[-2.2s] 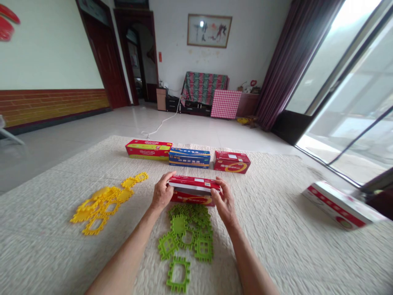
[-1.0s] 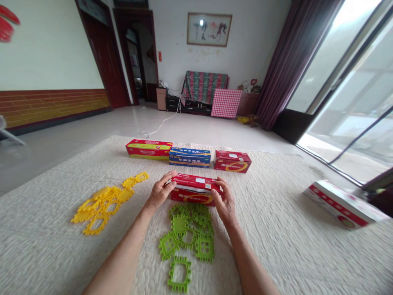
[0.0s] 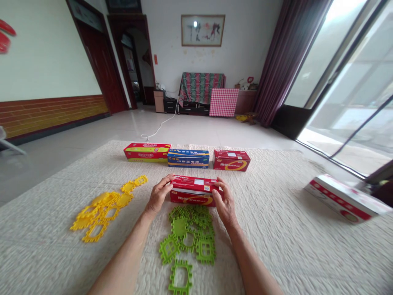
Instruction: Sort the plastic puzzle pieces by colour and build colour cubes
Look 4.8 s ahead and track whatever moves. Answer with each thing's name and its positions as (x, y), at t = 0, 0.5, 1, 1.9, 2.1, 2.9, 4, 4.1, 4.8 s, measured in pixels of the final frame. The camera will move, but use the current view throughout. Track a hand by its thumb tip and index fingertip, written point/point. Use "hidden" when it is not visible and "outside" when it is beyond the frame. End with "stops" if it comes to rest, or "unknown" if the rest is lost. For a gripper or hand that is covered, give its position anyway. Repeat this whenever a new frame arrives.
red cardboard box: (193, 191) (194, 191) (195, 191) (259, 185) (270, 182) (279, 168) (276, 168) stops
red cardboard box: (232, 160) (232, 160) (232, 160) (232, 160) (232, 160) (232, 160) (226, 198) (229, 202) (230, 225)
left hand: (172, 185)/(175, 179) (172, 186)/(176, 179) (172, 187)/(176, 179) (246, 183)/(245, 174) (257, 181)/(256, 172) (262, 164)/(266, 157) (214, 194)/(231, 185) (215, 196)/(234, 188) (215, 233)/(236, 225)
right hand: (214, 191)/(214, 185) (213, 194)/(215, 186) (214, 199)/(215, 186) (275, 194)/(290, 187) (273, 200)/(274, 189) (277, 181)/(274, 165) (236, 207)/(238, 185) (236, 212)/(241, 191) (232, 255)/(240, 226)

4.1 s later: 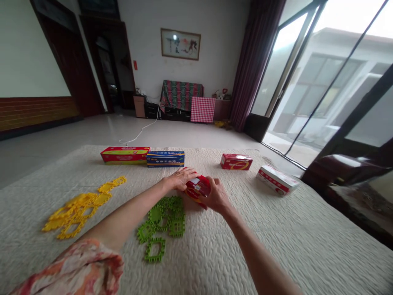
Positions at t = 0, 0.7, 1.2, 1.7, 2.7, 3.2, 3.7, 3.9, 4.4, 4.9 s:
red cardboard box: (198, 189) (196, 204) (164, 198) (140, 193) (164, 197) (168, 195) (161, 193) (161, 193) (161, 193) (165, 193)
pile of green puzzle pieces: (163, 220) (157, 219) (135, 227) (115, 227) (107, 216) (107, 216) (102, 198) (97, 192) (100, 197) (100, 197)
left hand: (187, 186)/(202, 178) (185, 212)/(200, 203) (150, 203)/(165, 197) (129, 196)/(142, 188) (158, 212)/(162, 198) (147, 251)/(153, 235) (120, 215)/(126, 209) (116, 200)/(120, 194) (137, 186)/(141, 179) (150, 188)/(151, 180)
right hand: (201, 195)/(206, 179) (195, 223)/(202, 203) (152, 217)/(167, 200) (140, 207)/(145, 190) (177, 200)/(174, 191) (146, 203)/(139, 194) (109, 213)/(106, 204) (112, 208)/(111, 197) (158, 191)/(152, 186) (180, 191)/(182, 182)

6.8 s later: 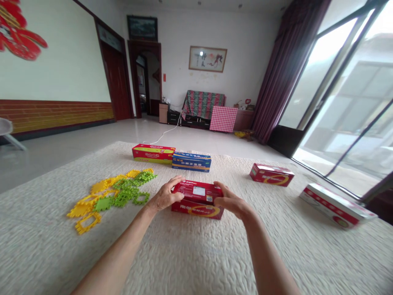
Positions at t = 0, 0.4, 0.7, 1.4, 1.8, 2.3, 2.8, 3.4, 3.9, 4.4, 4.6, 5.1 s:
left hand: (182, 195)/(185, 180) (182, 196)/(186, 180) (182, 196)/(184, 176) (183, 196)/(182, 174) (184, 196)/(184, 175) (184, 196)/(183, 174) (184, 195)/(181, 172) (185, 198)/(186, 173) (184, 181)/(187, 183) (173, 178)/(169, 172) (171, 180)/(166, 171) (173, 180)/(177, 177)
right hand: (217, 202)/(211, 184) (215, 202)/(210, 191) (214, 202)/(208, 188) (216, 198)/(208, 192) (212, 199)/(205, 190) (207, 196)/(200, 188) (208, 188)/(201, 187) (209, 180)/(207, 182) (219, 168)/(221, 163) (206, 181)/(204, 178) (211, 185)/(206, 181) (223, 179)/(218, 176)

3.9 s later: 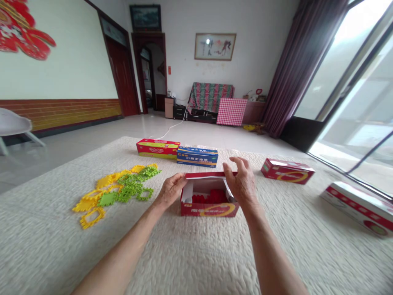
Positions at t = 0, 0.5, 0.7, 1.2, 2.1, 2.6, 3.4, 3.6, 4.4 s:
red cardboard box: (208, 198) (200, 197) (200, 198) (202, 198) (196, 201) (194, 202) (193, 201) (192, 188) (189, 195)
pile of red puzzle pieces: (210, 197) (210, 197) (210, 197) (210, 197) (210, 197) (210, 197) (195, 201) (194, 193) (191, 194)
left hand: (188, 177)/(191, 179) (176, 174)/(173, 167) (175, 175)/(169, 166) (176, 176)/(180, 173) (180, 186)/(185, 171) (169, 184)/(172, 176) (170, 190)/(170, 172) (170, 184)/(166, 161) (167, 184)/(170, 172)
right hand: (226, 163)/(229, 158) (212, 178)/(210, 174) (217, 182)/(212, 178) (231, 175)/(226, 172) (214, 185)/(221, 181) (221, 192)/(218, 188) (220, 198)/(218, 194) (218, 189)/(220, 172) (216, 193)/(210, 176)

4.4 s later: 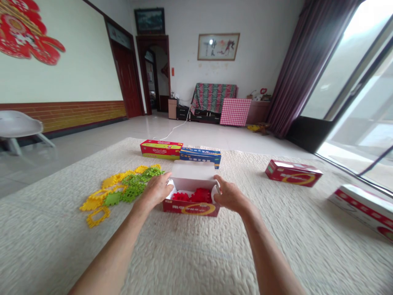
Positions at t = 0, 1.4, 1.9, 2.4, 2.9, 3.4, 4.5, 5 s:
red cardboard box: (192, 197) (196, 173) (197, 166) (196, 163) (199, 154) (203, 191) (209, 235) (210, 234)
pile of red puzzle pieces: (193, 196) (189, 188) (193, 178) (195, 189) (192, 199) stops
left hand: (169, 185)/(172, 174) (171, 176)/(170, 163) (170, 171)/(168, 158) (173, 166)/(171, 154) (178, 156)/(177, 145) (178, 180)/(180, 166) (169, 203)/(168, 197) (180, 218)/(177, 197)
right hand: (219, 195)/(213, 178) (218, 186)/(220, 169) (221, 184)/(224, 168) (218, 179)/(219, 164) (220, 169)/(221, 153) (236, 203)/(233, 180) (256, 229)/(266, 213) (252, 230)/(251, 210)

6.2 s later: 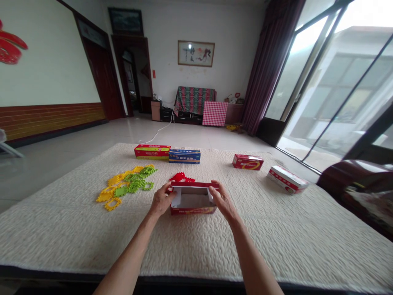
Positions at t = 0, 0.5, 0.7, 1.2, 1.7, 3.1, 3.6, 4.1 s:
red cardboard box: (193, 199) (192, 201) (192, 200) (191, 200) (191, 200) (212, 177) (220, 164) (222, 158)
left hand: (174, 192)/(175, 183) (173, 193)/(175, 185) (175, 195)/(176, 187) (175, 201)/(177, 192) (175, 201)/(176, 192) (201, 178)/(197, 164) (210, 166)/(211, 155) (213, 159)/(211, 151)
right hand: (212, 187)/(210, 182) (211, 196)/(209, 187) (211, 199)/(208, 189) (210, 198)/(208, 190) (209, 197)/(208, 190) (225, 186)/(226, 170) (230, 167)/(235, 163) (223, 173)/(222, 168)

